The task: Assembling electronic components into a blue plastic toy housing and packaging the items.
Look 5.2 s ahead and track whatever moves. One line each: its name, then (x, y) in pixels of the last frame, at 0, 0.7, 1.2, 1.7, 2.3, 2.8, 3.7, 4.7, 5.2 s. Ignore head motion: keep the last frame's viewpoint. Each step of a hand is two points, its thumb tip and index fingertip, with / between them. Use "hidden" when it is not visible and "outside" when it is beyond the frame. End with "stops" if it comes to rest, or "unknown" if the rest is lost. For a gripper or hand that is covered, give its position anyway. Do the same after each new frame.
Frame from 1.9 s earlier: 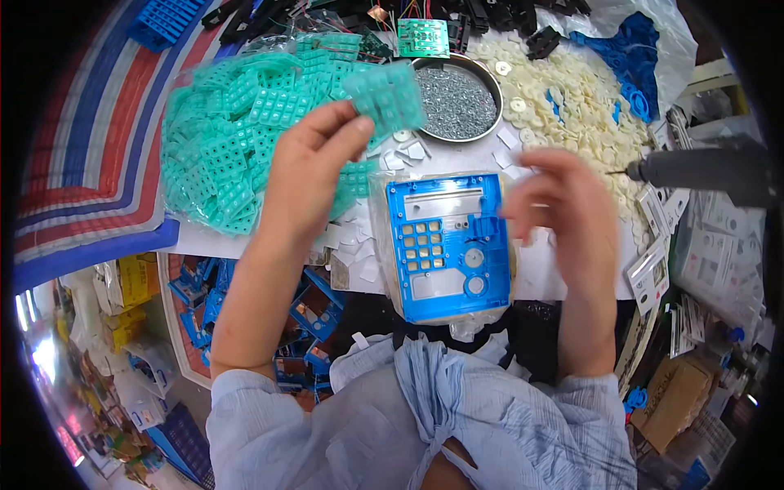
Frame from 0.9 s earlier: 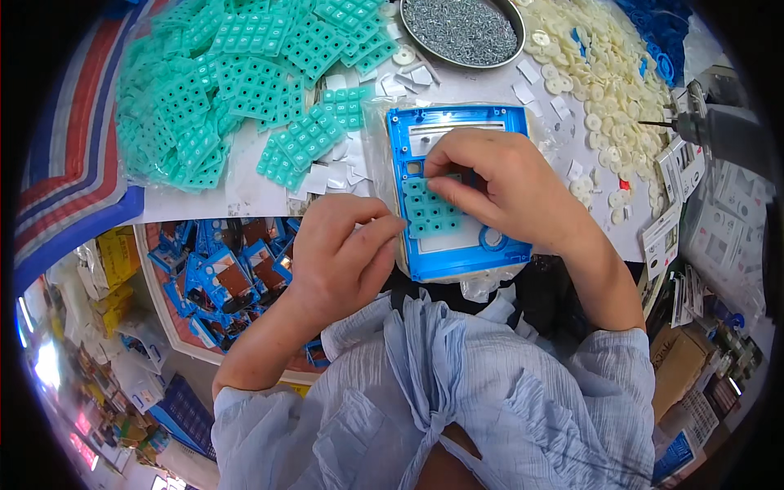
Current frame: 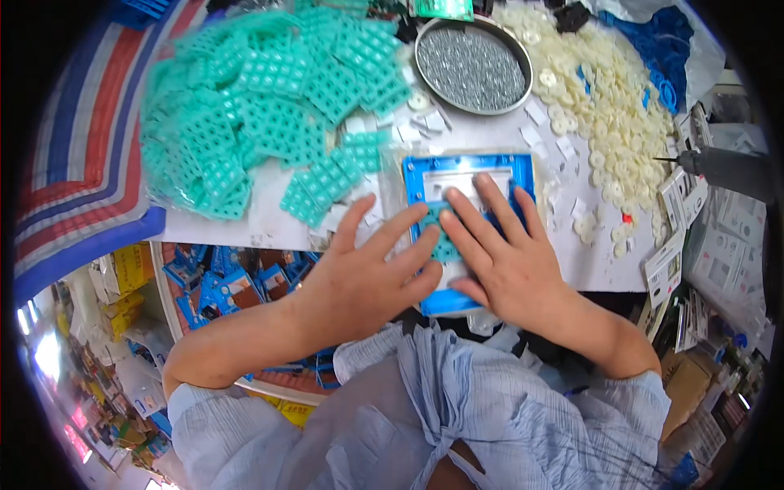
green rubber keypad: (441, 233) (455, 243) (455, 243) (455, 243) (455, 243) (455, 243) hidden hidden hidden
brown and green circuit board with wires: (443, 7) (417, 32) (394, 57) (384, 235) (345, 204) (420, 350) (458, 231) (446, 225) (447, 224)
left hand: (407, 284)/(419, 274) outside (333, 31)/(356, 14) (312, 205)/(337, 167) (283, 191)/(307, 155) (388, 336)/(392, 318) (429, 366)/(440, 288) (417, 319)/(431, 257) (459, 171)/(467, 144)
right hand: (458, 290)/(448, 217) (449, 301)/(441, 218) (522, 184)/(532, 127) (459, 202)/(456, 193) (466, 231)/(453, 173) (508, 398)/(494, 373) (470, 220)/(479, 212) (470, 291)/(461, 221) (457, 313)/(463, 237)

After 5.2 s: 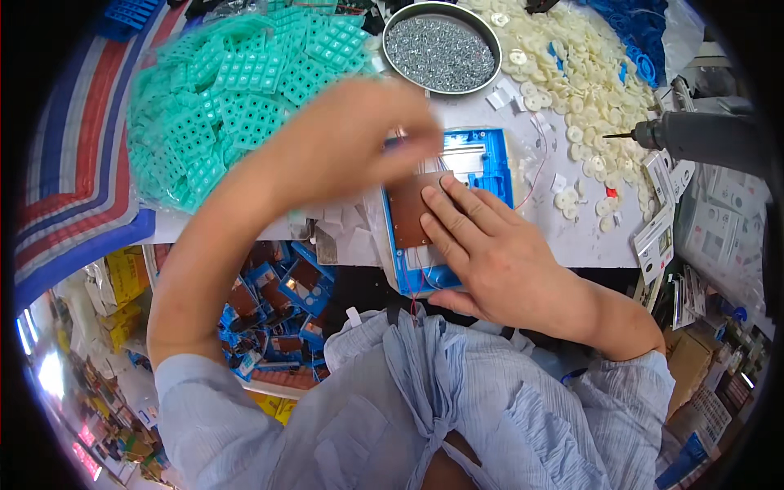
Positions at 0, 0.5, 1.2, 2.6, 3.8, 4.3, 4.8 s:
dark gray electric screwdriver: (708, 138) (708, 138) (681, 211) (637, 210) (606, 323) (569, 336) (595, 335)
left hand: (425, 153)/(432, 126) (434, 52)/(418, 53) (476, 198)/(476, 193) (425, 21)/(413, 24) (431, 257)/(424, 254) (406, 270)/(390, 270) (412, 264)/(408, 256)
right hand: (438, 297)/(437, 220) (733, 232)/(744, 165) (707, 283)/(676, 173) (564, 236)/(537, 161) (551, 413)/(522, 296) (446, 364)/(462, 289) (515, 437)/(490, 333)

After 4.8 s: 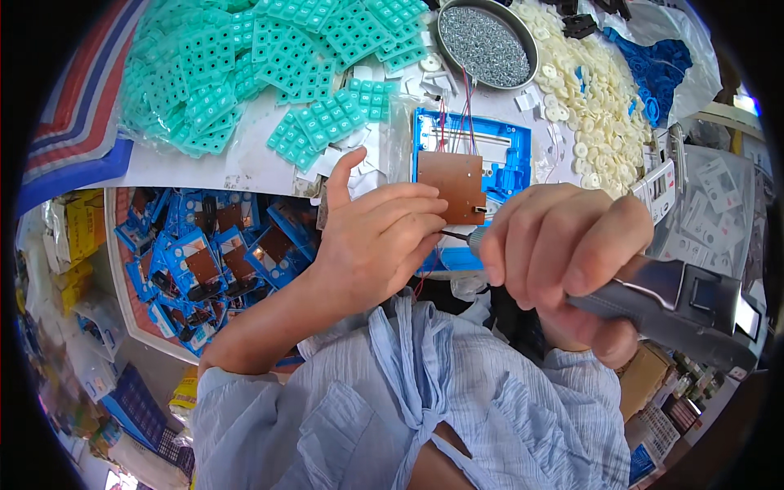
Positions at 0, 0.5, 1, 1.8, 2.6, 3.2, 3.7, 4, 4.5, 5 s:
dark gray electric screwdriver: (649, 298) (624, 208) (616, 190) (720, 189) (741, 164) stops
left hand: (427, 238)/(430, 228) (425, 256)/(427, 222) (422, 249)/(419, 227) (352, 183)/(349, 155) (341, 156)/(330, 141) (416, 295)/(391, 300) (408, 240)/(395, 238) (416, 235)/(418, 252) (417, 234)/(423, 244) (416, 243)/(417, 233)
right hand: (608, 382)/(587, 288) (579, 216)/(526, 147) (470, 205)/(471, 149) (717, 182)/(686, 129) (510, 270)/(512, 253) (449, 266)/(450, 256) (452, 244)/(461, 236) (453, 260)/(450, 238) (447, 238)/(453, 226) (448, 241)/(451, 231)

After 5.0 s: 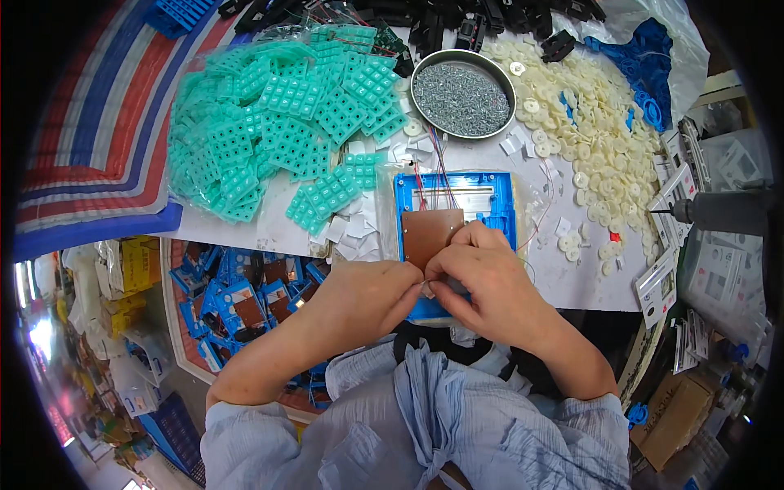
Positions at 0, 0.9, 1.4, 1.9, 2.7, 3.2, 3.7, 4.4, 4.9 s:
small white backing paper: hidden hidden hidden hidden hidden (441, 289) (435, 299) (333, 268) (271, 247)
left hand: (412, 293)/(412, 284) (412, 292)/(410, 284) (412, 295)/(410, 286) (421, 299)/(423, 291) (431, 277)/(435, 270) (436, 294)/(439, 264) (428, 293)/(434, 286) (410, 303)/(427, 288) (285, 261)/(283, 237)
right hand: (438, 290)/(438, 281) (440, 288)/(438, 277) (441, 287)/(441, 277) (446, 302)/(445, 285) (452, 311)/(447, 296) (459, 302)/(455, 291) (465, 302)/(455, 285) (467, 315)/(459, 294) (466, 325)/(442, 289)

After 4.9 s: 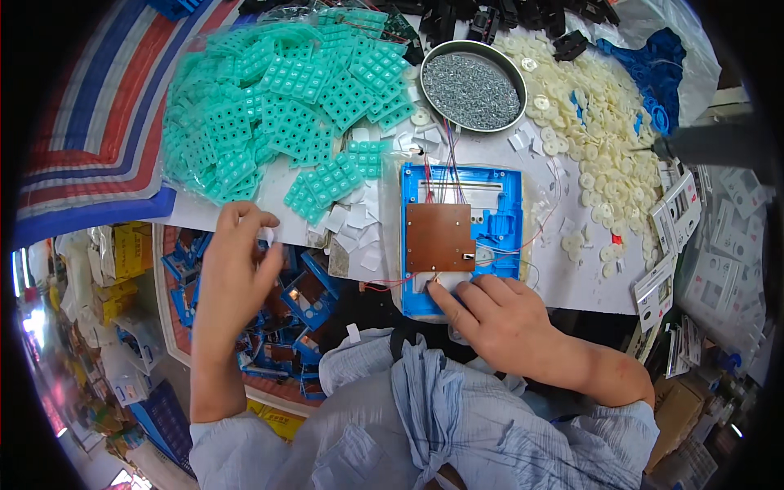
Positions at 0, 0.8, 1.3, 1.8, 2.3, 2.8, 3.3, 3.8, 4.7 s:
left hand: (281, 250)/(280, 225) (359, 289)/(362, 279) (408, 268)/(417, 256) (459, 296)/(452, 284) (476, 304)/(478, 287) (451, 323)/(453, 314) (443, 324)/(453, 314) (443, 322)/(487, 311) (458, 329)/(489, 310)
right hand: (467, 321)/(444, 284) (461, 321)/(432, 276) (476, 324)/(443, 287) (491, 309)/(478, 269) (506, 299)/(498, 277) (512, 330)/(514, 316) (506, 317)/(502, 302) (497, 314)/(499, 300) (509, 288)/(509, 286)

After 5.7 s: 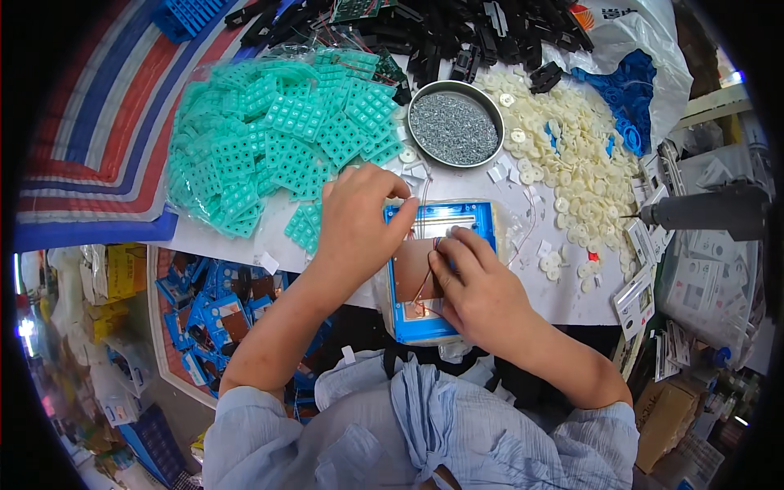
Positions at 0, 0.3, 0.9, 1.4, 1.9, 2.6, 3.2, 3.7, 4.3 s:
left hand: (409, 205)/(401, 196) (417, 216)/(412, 208) (431, 223)/(431, 219) (447, 241)/(446, 237) (446, 250)/(444, 248) (447, 239)/(445, 230) stops
right hand: (448, 299)/(441, 254) (457, 270)/(446, 244) (466, 247)/(471, 242) (471, 290)/(468, 279) (469, 287)/(465, 272) (484, 276)/(486, 265) (464, 255)/(469, 246) (474, 270)/(469, 254) (476, 279)/(464, 254)

